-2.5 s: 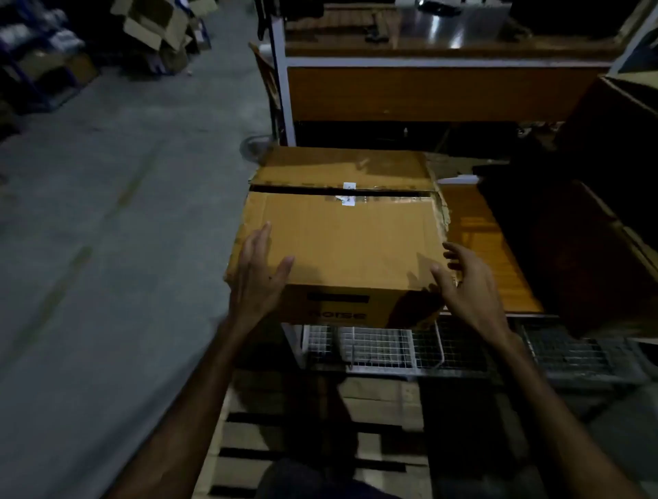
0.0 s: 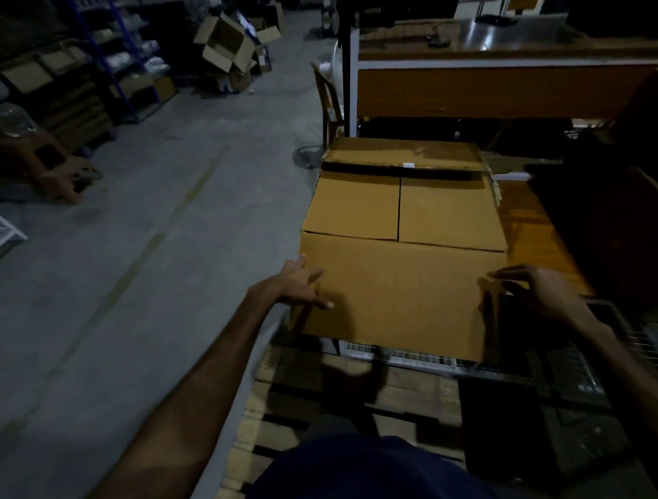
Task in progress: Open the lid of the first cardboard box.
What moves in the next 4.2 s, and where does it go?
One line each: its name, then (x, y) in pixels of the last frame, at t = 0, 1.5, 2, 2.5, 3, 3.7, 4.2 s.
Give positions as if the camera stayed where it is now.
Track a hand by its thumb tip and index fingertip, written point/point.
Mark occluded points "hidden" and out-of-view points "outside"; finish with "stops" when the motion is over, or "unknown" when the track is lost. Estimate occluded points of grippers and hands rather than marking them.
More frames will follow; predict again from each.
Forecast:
large orange-brown cardboard box: (403, 231) (395, 223) (399, 217) (403, 211) (419, 195) (406, 198) (393, 209)
left hand: (330, 310)/(320, 267) (396, 217)/(363, 203) unknown
right hand: (508, 292)/(495, 276) (459, 151)/(464, 126) unknown

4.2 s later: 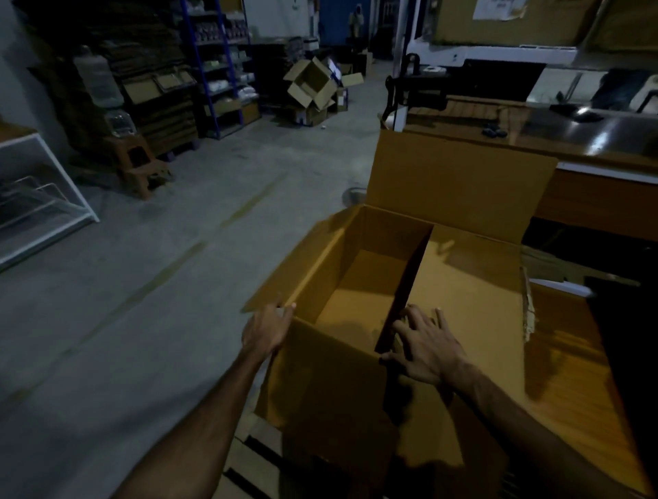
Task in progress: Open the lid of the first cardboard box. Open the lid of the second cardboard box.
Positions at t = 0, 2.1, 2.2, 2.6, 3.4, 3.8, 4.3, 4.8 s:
large orange-brown cardboard box: (396, 309) (397, 314) (395, 316) (385, 314) outside stops
left hand: (293, 302)/(279, 298) (327, 335)/(319, 322) (346, 345)/(342, 330) (444, 429)/(449, 405) outside outside outside outside

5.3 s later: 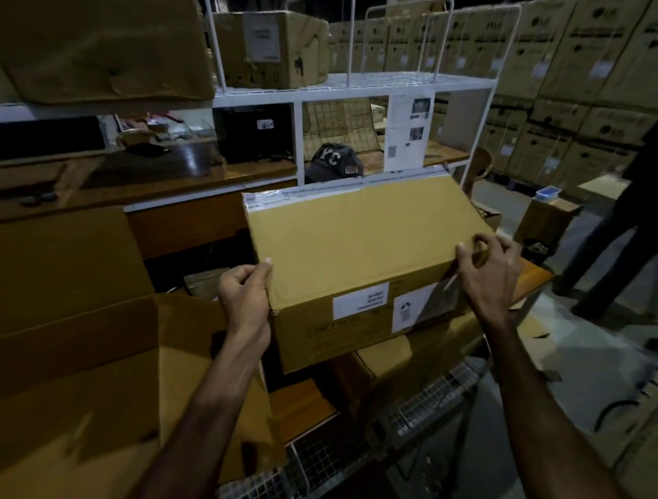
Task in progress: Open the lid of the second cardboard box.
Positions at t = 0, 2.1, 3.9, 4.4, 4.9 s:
yellow cardboard box with white tape and labels: (365, 262) (345, 298) (333, 271) (332, 275) (332, 279)
left hand: (271, 256)/(269, 280) (242, 374)/(215, 315) (281, 348)/(298, 312) unknown
right hand: (461, 246)/(474, 240) (476, 307)/(464, 273) unknown

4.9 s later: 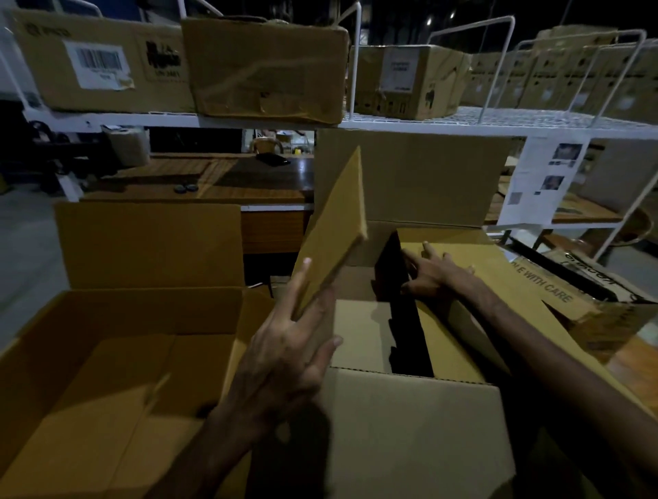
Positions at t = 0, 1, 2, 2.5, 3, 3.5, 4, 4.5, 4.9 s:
yellow cardboard box with white tape and labels: (411, 324) (388, 351) (401, 371) (407, 374) (413, 361) (412, 359) (409, 365) (406, 397) (336, 481)
left hand: (343, 336)/(332, 264) (303, 347)/(254, 294) (300, 350)/(271, 309) (298, 359)/(274, 315) (299, 361)/(276, 319) (303, 366)/(278, 325) (293, 352)/(260, 310) (264, 346)/(241, 299) (164, 372)/(173, 306)
right hand: (399, 293)/(402, 251) (425, 338)/(404, 303) (452, 352)/(451, 314) (520, 287)/(520, 260) (632, 329)/outside (615, 347)/(619, 347) (612, 356)/(631, 321) outside outside

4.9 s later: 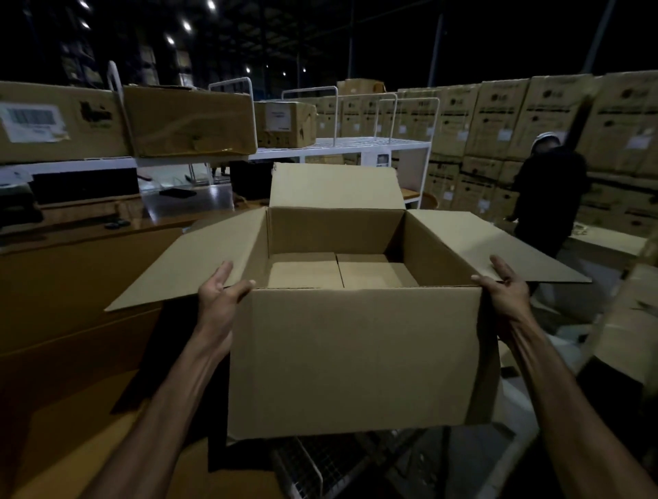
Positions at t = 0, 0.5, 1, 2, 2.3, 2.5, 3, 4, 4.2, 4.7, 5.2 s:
yellow cardboard box with white tape and labels: (350, 293) (295, 339) (132, 370) (92, 414) (93, 401) (94, 399) (78, 404) (106, 438) (104, 441) (99, 450) (73, 468)
left hand: (252, 278)/(228, 259) (142, 315)/(119, 283) outside outside outside outside outside outside outside outside outside
right hand: (471, 273)/(489, 254) (467, 298)/(494, 267) (325, 288)/(345, 252) (241, 343)/(258, 303) (234, 332)/(250, 294) (229, 329)/(245, 293) (227, 340)/(242, 302) (246, 380)/(259, 352) (248, 380)/(262, 357) (246, 395)/(258, 375) (221, 426)/(238, 402)

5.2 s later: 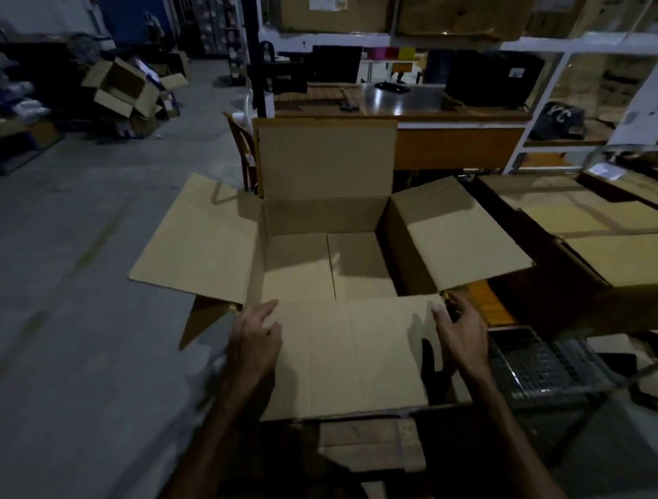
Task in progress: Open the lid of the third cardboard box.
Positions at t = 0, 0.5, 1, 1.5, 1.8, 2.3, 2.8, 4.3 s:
yellow cardboard box with white tape and labels: (334, 283) (307, 271) stops
yellow cardboard box with brown tape: (591, 257) (591, 257) (591, 257) (591, 257) (600, 263) (596, 264) (583, 279) (615, 279)
left hand: (277, 324)/(275, 303) (420, 343)/(422, 318) (543, 317)/(544, 293) (595, 284)/(589, 263) (607, 269)/(582, 248) (601, 271)/(577, 246) (570, 257)/(532, 234) (622, 285)/(604, 278)
right hand: (436, 305)/(448, 293) (515, 348)/(527, 333) (619, 339)/(631, 327) outside outside outside outside outside

